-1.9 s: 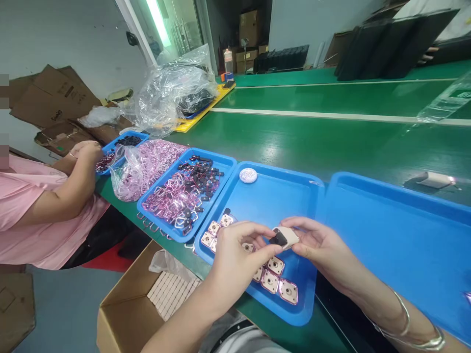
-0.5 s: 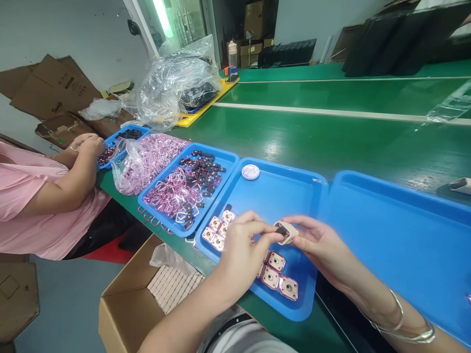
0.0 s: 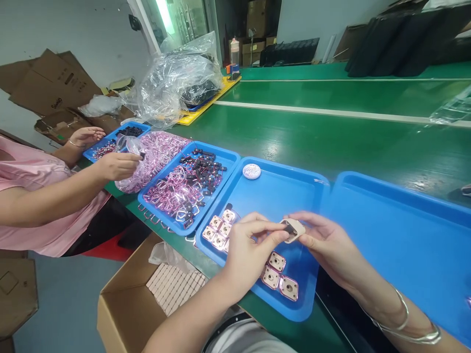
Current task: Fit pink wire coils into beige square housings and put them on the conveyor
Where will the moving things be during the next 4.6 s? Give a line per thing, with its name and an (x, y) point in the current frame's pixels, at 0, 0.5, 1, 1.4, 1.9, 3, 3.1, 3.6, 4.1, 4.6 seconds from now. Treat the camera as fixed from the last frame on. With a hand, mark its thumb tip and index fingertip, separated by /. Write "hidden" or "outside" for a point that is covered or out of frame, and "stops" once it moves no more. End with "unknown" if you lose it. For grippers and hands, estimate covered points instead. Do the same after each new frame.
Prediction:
beige square housing: (294, 229) (294, 209) (363, 193) (446, 174) stops
beige square housing: (229, 216) (229, 216) (229, 216) (236, 214) (292, 201) (320, 230) (320, 231) (314, 231) (312, 235) (315, 243)
black component with pink wire: (289, 228) (292, 208) hidden hidden hidden hidden hidden hidden hidden hidden
black component with pink wire: hidden hidden hidden hidden (231, 197) (304, 233) (300, 231) (290, 231) (304, 236) hidden
left hand: (290, 233)/(290, 229) (251, 217)/(251, 223) (169, 184)/(170, 180) (185, 172)/(183, 171) (230, 196)/(224, 188) (307, 235)/(322, 228) (304, 235)/(319, 227) (291, 233)/(304, 226) (288, 232)/(305, 231) (306, 241)/(309, 243)
right hand: (295, 234)/(288, 218) (310, 207)/(304, 197) unknown

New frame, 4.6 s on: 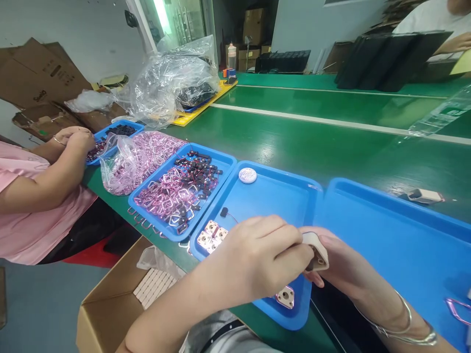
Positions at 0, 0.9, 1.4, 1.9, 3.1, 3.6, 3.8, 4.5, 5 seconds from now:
beige square housing: (315, 252) (296, 242) (328, 171) hidden (414, 188) stops
beige square housing: (272, 268) (272, 268) (272, 268) (272, 268) (303, 221) (292, 225) (295, 225) (295, 224) (302, 233)
left hand: (307, 250)/(309, 252) (297, 247)/(287, 242) (255, 246)/(245, 208) (156, 216)/(154, 206) (197, 198)/(195, 200) (207, 189)/(209, 193) (186, 179)/(187, 177) (197, 187)/(199, 184) (280, 255)/(285, 252)
right hand: (315, 237)/(297, 253) (302, 250)/(282, 231) (326, 178)/(327, 173) unknown

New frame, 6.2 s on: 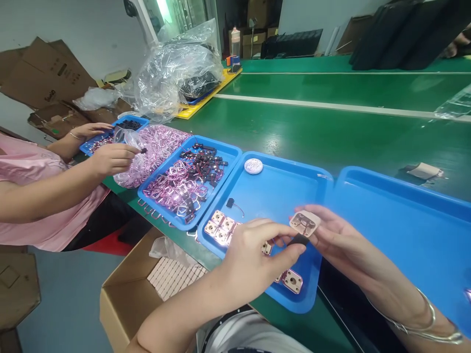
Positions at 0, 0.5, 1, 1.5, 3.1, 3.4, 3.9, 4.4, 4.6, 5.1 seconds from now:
beige square housing: (305, 224) (301, 228) (302, 226) (302, 227) hidden (381, 160) stops
beige square housing: (293, 281) (293, 281) (293, 281) (293, 281) (293, 281) (293, 281) (322, 260) (331, 256) (329, 255) (322, 266)
black component with pink wire: (299, 240) (296, 230) (296, 226) (298, 227) hidden hidden hidden hidden hidden hidden
left hand: (303, 247)/(301, 238) (296, 233)/(297, 242) (297, 234)/(295, 225) (297, 232)/(297, 226) (200, 232)/(197, 223) (174, 224)/(172, 218) (190, 215)/(187, 214) (195, 203)/(199, 195) (201, 198)/(207, 195) (299, 259)/(298, 247)

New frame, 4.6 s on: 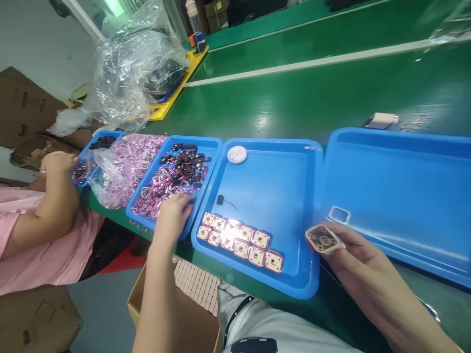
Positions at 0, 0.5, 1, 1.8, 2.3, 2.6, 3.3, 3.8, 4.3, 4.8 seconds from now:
beige square housing: (324, 239) (317, 255) (318, 254) (311, 257) (314, 256) (310, 257) (316, 265) (318, 279) (301, 265) (305, 268)
black component with pink wire: hidden (284, 260) (310, 267) (311, 283) (312, 277) (310, 272) (301, 272) (310, 278) (297, 266) (303, 268)
left hand: (189, 205)/(194, 199) (282, 266)/(275, 258) (307, 270)/(309, 266) (318, 289)/(322, 283) (322, 290)/(308, 281) (313, 282)/(301, 274) (298, 273)/(292, 267) (302, 274)/(307, 267) (299, 280)/(298, 272) (295, 271)/(301, 263)
right hand: (329, 243)/(318, 225) (317, 262)/(320, 240) (316, 260)/(319, 240) (313, 265)/(314, 243) (310, 262)/(320, 250) (310, 261)/(319, 256) (333, 261)/(308, 244) (333, 261)/(303, 258) (316, 269)/(311, 253) (317, 272)/(308, 254)

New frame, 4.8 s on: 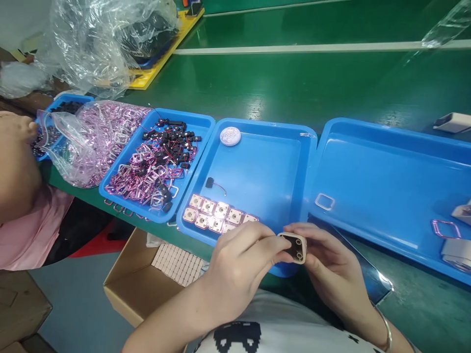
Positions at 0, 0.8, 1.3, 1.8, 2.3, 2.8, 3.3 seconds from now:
beige square housing: (293, 248) (290, 249) (329, 219) (363, 160) (398, 100) stops
beige square housing: (249, 219) (249, 219) (249, 219) (249, 219) (249, 219) (260, 207) (295, 212)
black component with pink wire: (293, 248) (288, 249) (320, 215) hidden hidden hidden hidden
left hand: (285, 252)/(291, 244) (283, 250)/(297, 250) (253, 241)/(255, 217) (145, 232)/(144, 220) (206, 186)/(210, 178) (213, 182)/(217, 168) (263, 240)/(281, 229)
right hand: (302, 252)/(295, 235) (295, 252)/(289, 237) (324, 239)/(316, 218) unknown

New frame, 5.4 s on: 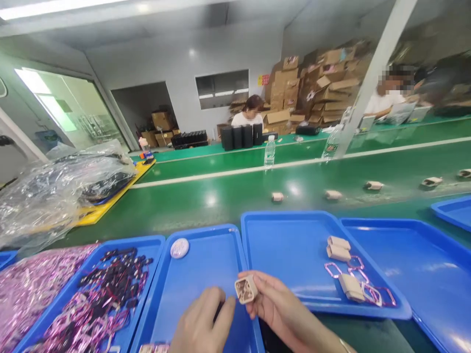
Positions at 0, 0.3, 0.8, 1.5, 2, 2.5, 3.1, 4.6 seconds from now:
beige square housing: (246, 289) (252, 291) (250, 297) (257, 297) (254, 286) (252, 276) (259, 278) hidden
black component with pink wire: hidden hidden hidden hidden hidden hidden (250, 294) (231, 324)
left hand: (232, 315)/(237, 302) (228, 305)/(235, 299) (243, 301)/(246, 314) (246, 299)/(247, 319) (236, 278)/(239, 292) (238, 280)/(250, 275) (265, 305)/(255, 273) (241, 300)/(245, 297)
right hand: (252, 272)/(241, 278) (256, 277)/(244, 278) (254, 283)/(242, 282) (253, 286)/(247, 292) unknown

